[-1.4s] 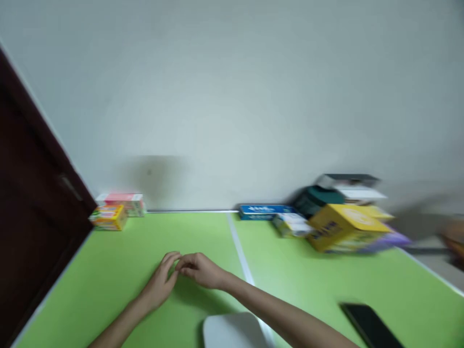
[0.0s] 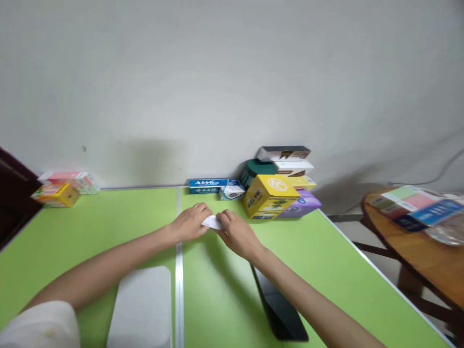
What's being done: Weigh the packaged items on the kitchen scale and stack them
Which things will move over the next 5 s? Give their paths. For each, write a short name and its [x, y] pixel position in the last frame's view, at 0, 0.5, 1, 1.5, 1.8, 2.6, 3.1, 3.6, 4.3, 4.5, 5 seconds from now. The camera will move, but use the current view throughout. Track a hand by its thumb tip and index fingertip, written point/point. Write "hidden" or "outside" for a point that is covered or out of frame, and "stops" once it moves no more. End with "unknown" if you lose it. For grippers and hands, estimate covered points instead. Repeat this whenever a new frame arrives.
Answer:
small white and yellow box: [212, 223] [142, 296] [130, 287] [88, 212] [74, 192] [88, 195] stops
white and blue soap box: [232, 192] [232, 192] [232, 192] [232, 192] [232, 192] [232, 192] [232, 192] [232, 192] [226, 201] [210, 223] [144, 300]
left hand: [205, 226]/[212, 221] [116, 332]/[134, 287] [105, 306]/[117, 278] [70, 229]/[68, 214] [72, 207]/[53, 198] [66, 203]/[53, 193] unknown
right hand: [218, 228]/[216, 223] [145, 322]/[139, 289] [128, 296]/[127, 285] [87, 212]/[90, 207] [78, 193]/[79, 187] [92, 197]/[96, 189] [95, 292]/[94, 296] [205, 281]/[198, 272] [236, 199]/[230, 197] [220, 226]/[218, 221] [145, 324]/[146, 291]

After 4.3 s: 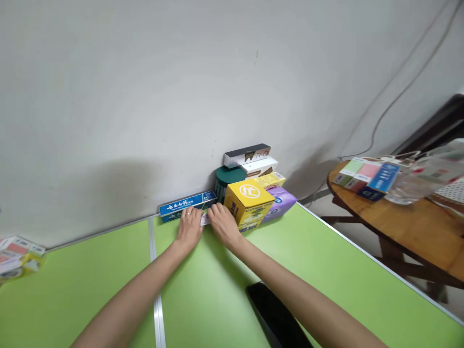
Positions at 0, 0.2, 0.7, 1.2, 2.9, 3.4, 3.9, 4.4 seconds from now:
white and blue soap box: [205, 219] [191, 256] outside outside [8, 260] stops
left hand: [199, 225]/[204, 216] [178, 266]/[183, 254] outside outside [25, 289]/[9, 272] unknown
right hand: [212, 218]/[206, 217] [199, 262]/[197, 254] outside outside [5, 266]/[20, 245] unknown

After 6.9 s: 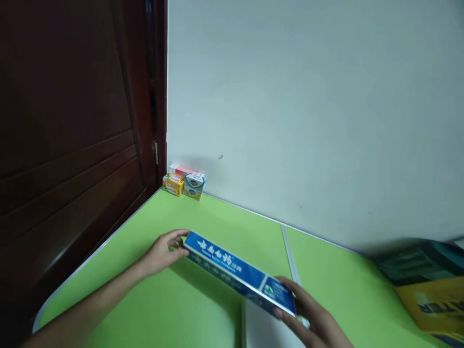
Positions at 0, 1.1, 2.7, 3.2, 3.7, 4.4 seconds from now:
long blue toothpaste box: [238, 273] [195, 166] stops
large yellow carton: [435, 307] [435, 307] [435, 307] [438, 304] [329, 312] [319, 340]
left hand: [187, 252]/[190, 233] [174, 171]/[177, 163] outside outside outside/[377, 325] outside/[257, 318]

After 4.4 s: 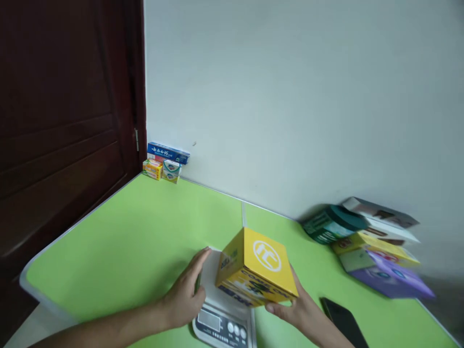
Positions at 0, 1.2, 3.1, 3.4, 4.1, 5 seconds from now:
large yellow carton: [255, 270] [194, 170] hidden hidden [195, 168] [195, 168]
purple tissue pack: [392, 278] hidden [408, 273] [401, 274] [263, 276] [213, 243]
left hand: [200, 286]/[208, 248] [176, 225]/[186, 213] [405, 291]/[379, 255] [386, 290]/[381, 260] [228, 299]/[223, 258] [190, 249]/[197, 218]
right hand: [267, 299]/[272, 253] [194, 177]/[200, 171] [427, 301]/[453, 300] [428, 303]/[424, 286] [291, 339]/[291, 282] [215, 251]/[221, 227]

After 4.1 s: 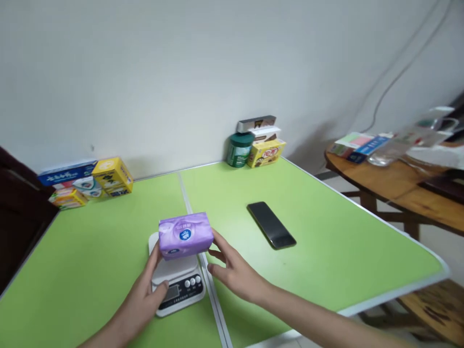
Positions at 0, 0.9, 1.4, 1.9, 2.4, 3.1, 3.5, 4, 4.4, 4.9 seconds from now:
purple tissue pack: [185, 235] [139, 239] [53, 197] [52, 193] [54, 190] [54, 191] [53, 190] [49, 192] stops
left hand: [165, 275]/[157, 243] [121, 260]/[120, 227] [58, 213]/[39, 206] [52, 201]/[38, 195] [62, 197]/[43, 194] [62, 198]/[46, 194] [55, 200]/[40, 198] [113, 246]/[124, 235] [181, 253]/[193, 254] [250, 170]/[248, 156]
right hand: [208, 267]/[203, 224] [146, 243]/[148, 217] [63, 198]/[65, 182] [56, 193]/[54, 182] [65, 189]/[58, 179] [63, 191]/[60, 179] [59, 189]/[59, 174] [128, 235]/[123, 235] [213, 256]/[190, 247] [262, 174]/[258, 158]

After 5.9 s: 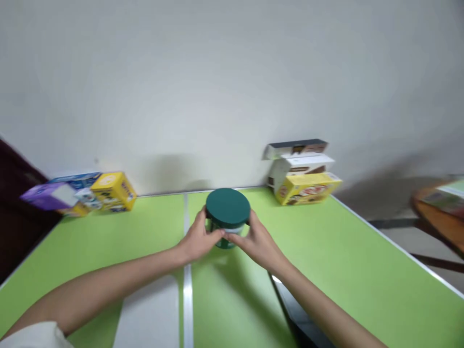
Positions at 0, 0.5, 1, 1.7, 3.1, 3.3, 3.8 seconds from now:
dark green jar: [228, 217] [157, 300] [151, 303] [41, 229] hidden hidden hidden
left hand: [224, 230]/[214, 204] outside/[111, 291] outside/[103, 291] [39, 242]/[13, 228] outside [268, 303]/[280, 316] [304, 201]/[286, 178]
right hand: [224, 231]/[233, 204] outside/[156, 285] outside/[140, 265] [9, 245]/[35, 211] outside [277, 301]/[271, 306] [328, 195]/[337, 181]

